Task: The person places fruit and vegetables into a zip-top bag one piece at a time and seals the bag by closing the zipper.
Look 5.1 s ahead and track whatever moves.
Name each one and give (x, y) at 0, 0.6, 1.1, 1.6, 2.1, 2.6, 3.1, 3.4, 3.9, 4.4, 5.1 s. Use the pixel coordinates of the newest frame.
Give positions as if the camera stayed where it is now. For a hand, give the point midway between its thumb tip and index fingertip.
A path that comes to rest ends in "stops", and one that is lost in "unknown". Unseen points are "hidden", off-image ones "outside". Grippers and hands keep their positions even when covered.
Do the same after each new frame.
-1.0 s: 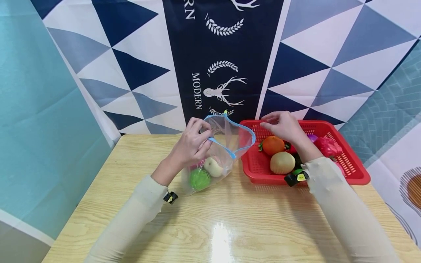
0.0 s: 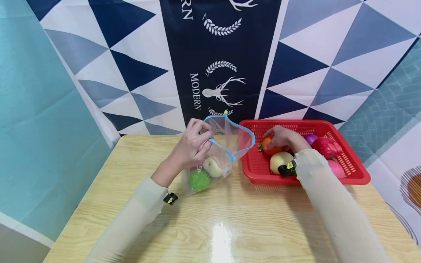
orange tomato: (272, 145) (271, 143) (266, 138) (260, 127) (254, 118) (246, 117) (241, 138) (239, 142) (224, 149) stops
right hand: (273, 143) (272, 141) (268, 134) (262, 122) (259, 111) (253, 115) (246, 139) (247, 139) (253, 132) (260, 126) (262, 143)

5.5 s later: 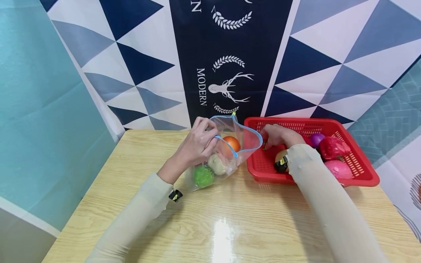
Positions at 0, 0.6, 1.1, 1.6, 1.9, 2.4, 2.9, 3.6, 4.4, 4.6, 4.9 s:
green chili peppers: hidden hidden hidden (269, 133) (272, 128) (272, 115) (261, 114) (259, 120) (242, 148) (242, 152) (242, 152)
right hand: (269, 146) (271, 150) (271, 149) (271, 139) (271, 134) (266, 121) (267, 115) (280, 124) (267, 143) (269, 141) (276, 138)

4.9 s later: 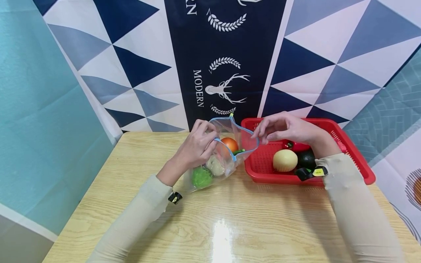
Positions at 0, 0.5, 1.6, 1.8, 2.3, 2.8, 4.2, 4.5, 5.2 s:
pale yellow onion: (285, 161) (285, 161) (285, 161) (285, 161) (285, 155) (281, 143) (249, 140) (248, 142) (225, 158)
right hand: (272, 138) (276, 141) (288, 161) (287, 161) (287, 155) (286, 142) (255, 143) (255, 145) (267, 136)

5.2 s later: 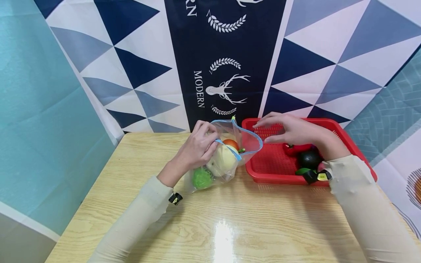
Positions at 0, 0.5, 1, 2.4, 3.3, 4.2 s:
red bell pepper: (297, 148) (297, 148) (297, 148) (294, 145) (291, 142) (279, 131)
right hand: (267, 136) (279, 137) (289, 142) (300, 148) (295, 142) (283, 134)

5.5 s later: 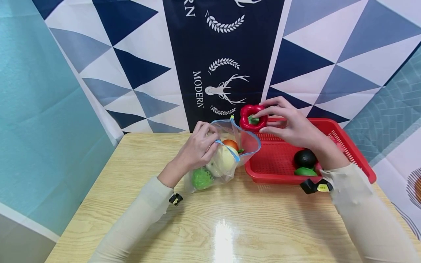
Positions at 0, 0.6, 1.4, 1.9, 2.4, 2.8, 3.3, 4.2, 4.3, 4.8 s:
red bell pepper: (254, 118) (238, 133) (227, 146) stops
right hand: (266, 125) (250, 140) (251, 136) (268, 132) (274, 133) (281, 136) (292, 145) (305, 158) stops

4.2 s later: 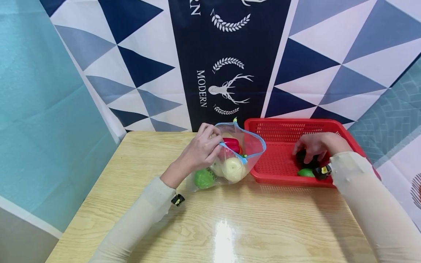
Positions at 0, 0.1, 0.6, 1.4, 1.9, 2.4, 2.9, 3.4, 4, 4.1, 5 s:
dark avocado: (307, 158) (307, 158) (307, 157) (296, 145) (288, 135) (280, 128) (272, 122) (266, 124) (253, 141) (252, 143) (246, 154)
right hand: (309, 159) (309, 159) (309, 159) (298, 147) (290, 138) (282, 130) (278, 124) (274, 124) (261, 140) (260, 143) (279, 137)

